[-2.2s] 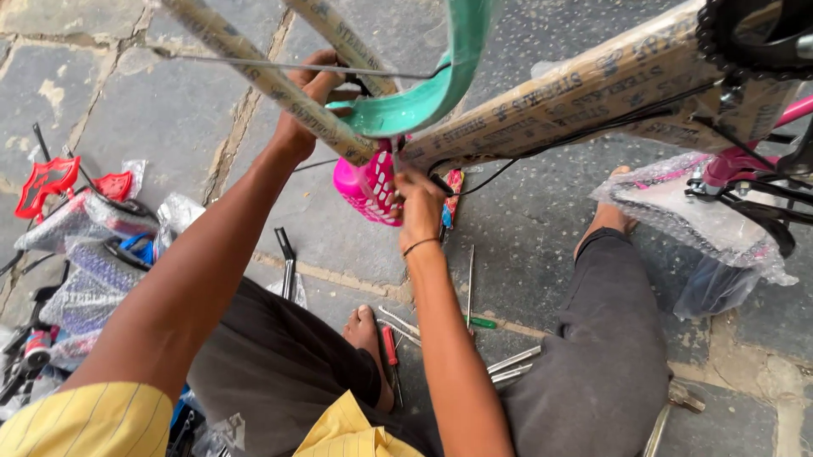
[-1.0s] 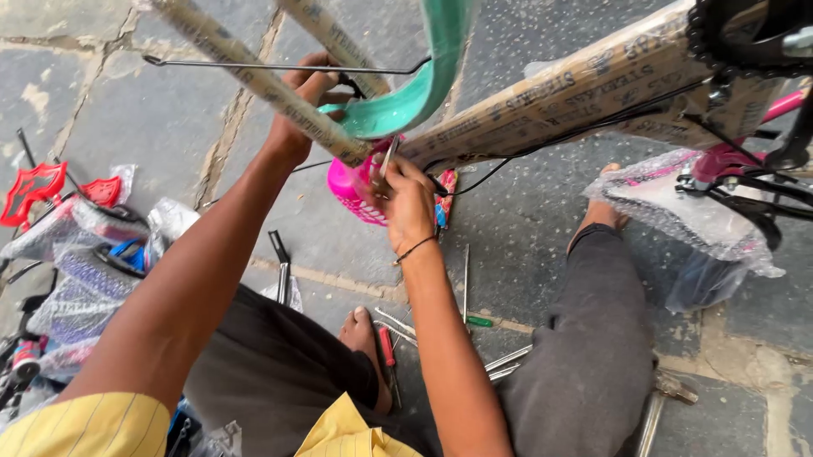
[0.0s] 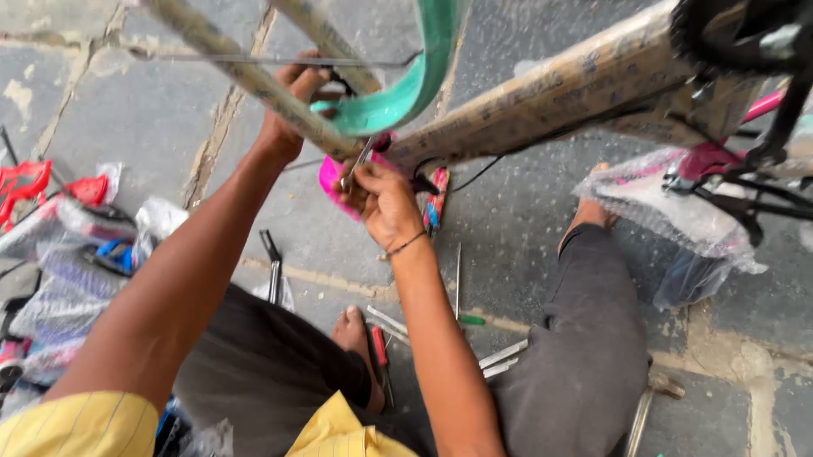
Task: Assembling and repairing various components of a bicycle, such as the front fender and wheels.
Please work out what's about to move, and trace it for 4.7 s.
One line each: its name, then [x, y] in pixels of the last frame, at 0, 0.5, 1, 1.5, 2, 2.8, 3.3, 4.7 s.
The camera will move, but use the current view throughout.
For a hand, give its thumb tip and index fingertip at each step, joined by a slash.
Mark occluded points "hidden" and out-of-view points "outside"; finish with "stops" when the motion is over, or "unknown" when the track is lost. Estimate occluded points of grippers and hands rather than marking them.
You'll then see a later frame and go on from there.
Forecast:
small silver wrench: [357, 163] [362, 161] [388, 157] [376, 158] [359, 159] [378, 161] [372, 157] [380, 154]
right hand: [366, 171]/[356, 166] [369, 171]/[363, 166] [392, 171]/[388, 159] [369, 171]/[359, 167] [366, 171]/[358, 162] [381, 179]/[376, 168] [375, 174]/[368, 159] [385, 169]/[379, 162]

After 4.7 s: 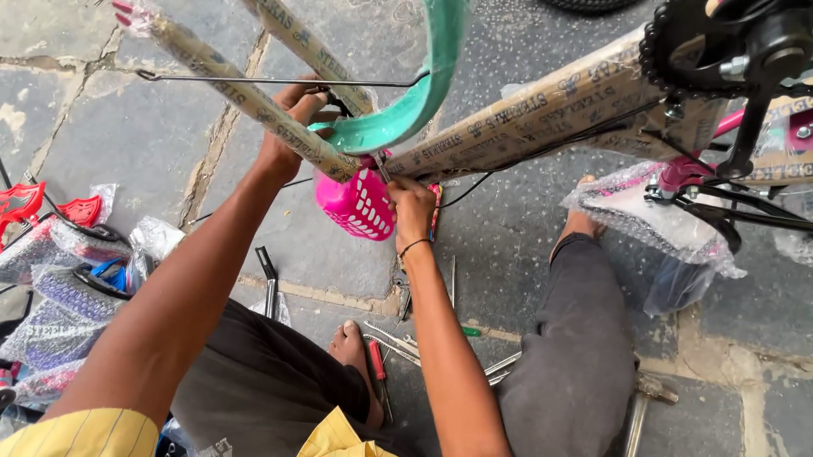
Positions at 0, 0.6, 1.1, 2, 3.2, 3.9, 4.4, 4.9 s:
small silver wrench: [385, 173] [386, 175] [373, 177] [353, 182] [351, 180] [364, 186] [359, 197] [356, 191]
left hand: [321, 95]/[329, 80] [322, 100]/[330, 88] [322, 102]/[327, 91] [319, 107]/[326, 94] [317, 107]/[324, 95] [316, 104]/[324, 93] [314, 106]/[326, 94] [309, 103]/[318, 92]
right hand: [389, 188]/[384, 181] [393, 192]/[391, 186] [375, 188]/[369, 191] [361, 175]/[351, 188] [361, 175]/[348, 199] [374, 181]/[367, 208] [366, 187]/[354, 205] [367, 185]/[355, 210]

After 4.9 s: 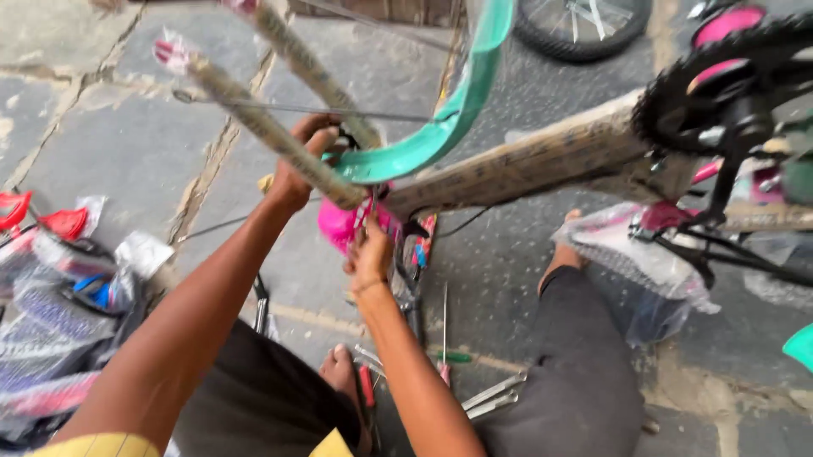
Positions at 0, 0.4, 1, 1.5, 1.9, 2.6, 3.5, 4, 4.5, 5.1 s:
right hand: [380, 206]/[369, 229] [376, 193]/[359, 219] [393, 204]/[395, 235] [390, 205]/[381, 231] [376, 203]/[363, 225] [373, 204]/[360, 225] [386, 206]/[386, 235] [394, 208]/[395, 242] [386, 209]/[376, 240] [380, 212]/[369, 237]

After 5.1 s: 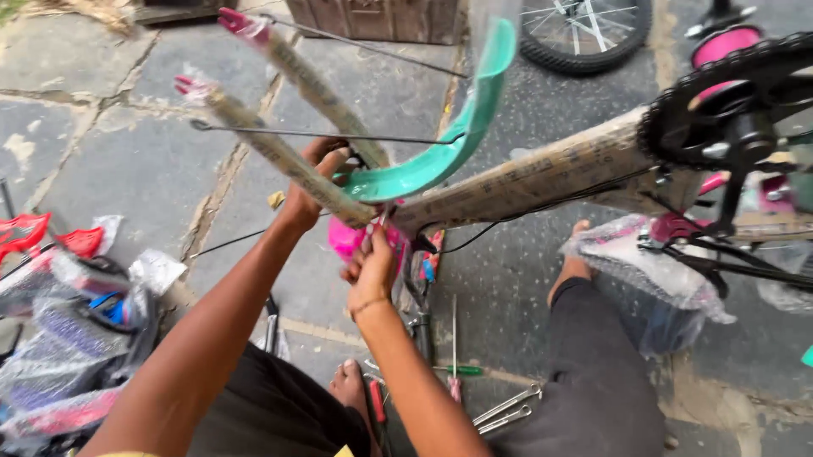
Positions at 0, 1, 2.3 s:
right hand: [385, 225]/[374, 250] [397, 223]/[395, 255] [396, 225]/[395, 257]

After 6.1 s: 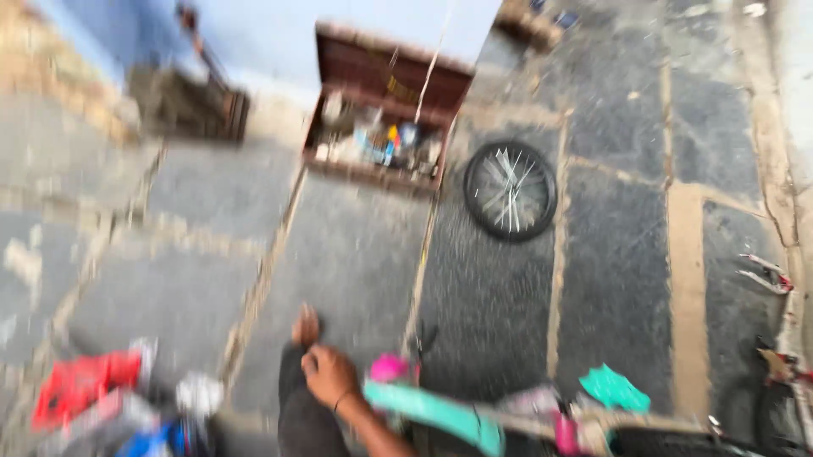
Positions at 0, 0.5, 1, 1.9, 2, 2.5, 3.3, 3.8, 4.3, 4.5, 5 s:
spoked bicycle wheel with black knobby tire: [511, 190] [511, 190] [511, 190] [519, 165] [512, 164] [472, 176] [462, 179] [493, 199] [495, 193] stops

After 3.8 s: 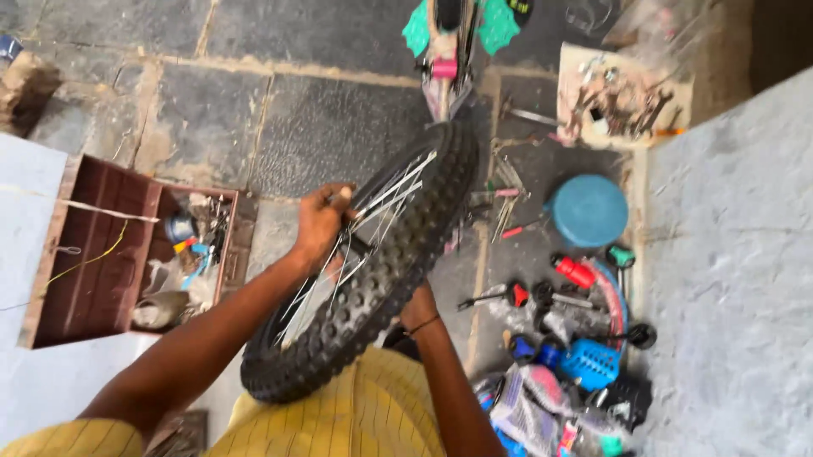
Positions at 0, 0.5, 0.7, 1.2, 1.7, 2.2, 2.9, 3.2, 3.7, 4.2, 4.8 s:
spoked bicycle wheel with black knobby tire: [361, 260] [355, 255] [351, 256] [347, 255] [345, 250] [340, 251] [338, 254] stops
left hand: [347, 191]/[354, 191] [339, 187]/[345, 187] [338, 189]/[346, 188] [331, 187]/[338, 184] [326, 180]/[334, 182] [322, 181]/[332, 183] [320, 184]/[328, 186] [321, 188]/[329, 190] [320, 187]/[327, 188] [321, 192]/[327, 193] [321, 196]/[323, 194]
right hand: [405, 258]/[388, 253] [398, 250]/[386, 247] [397, 251]/[387, 245] [383, 244]/[376, 244] [383, 246]/[378, 254] [382, 246]/[375, 251] [378, 248]/[369, 254] [379, 251]/[372, 255] [383, 233]/[371, 259] [385, 226]/[372, 255] [387, 241]/[368, 270]

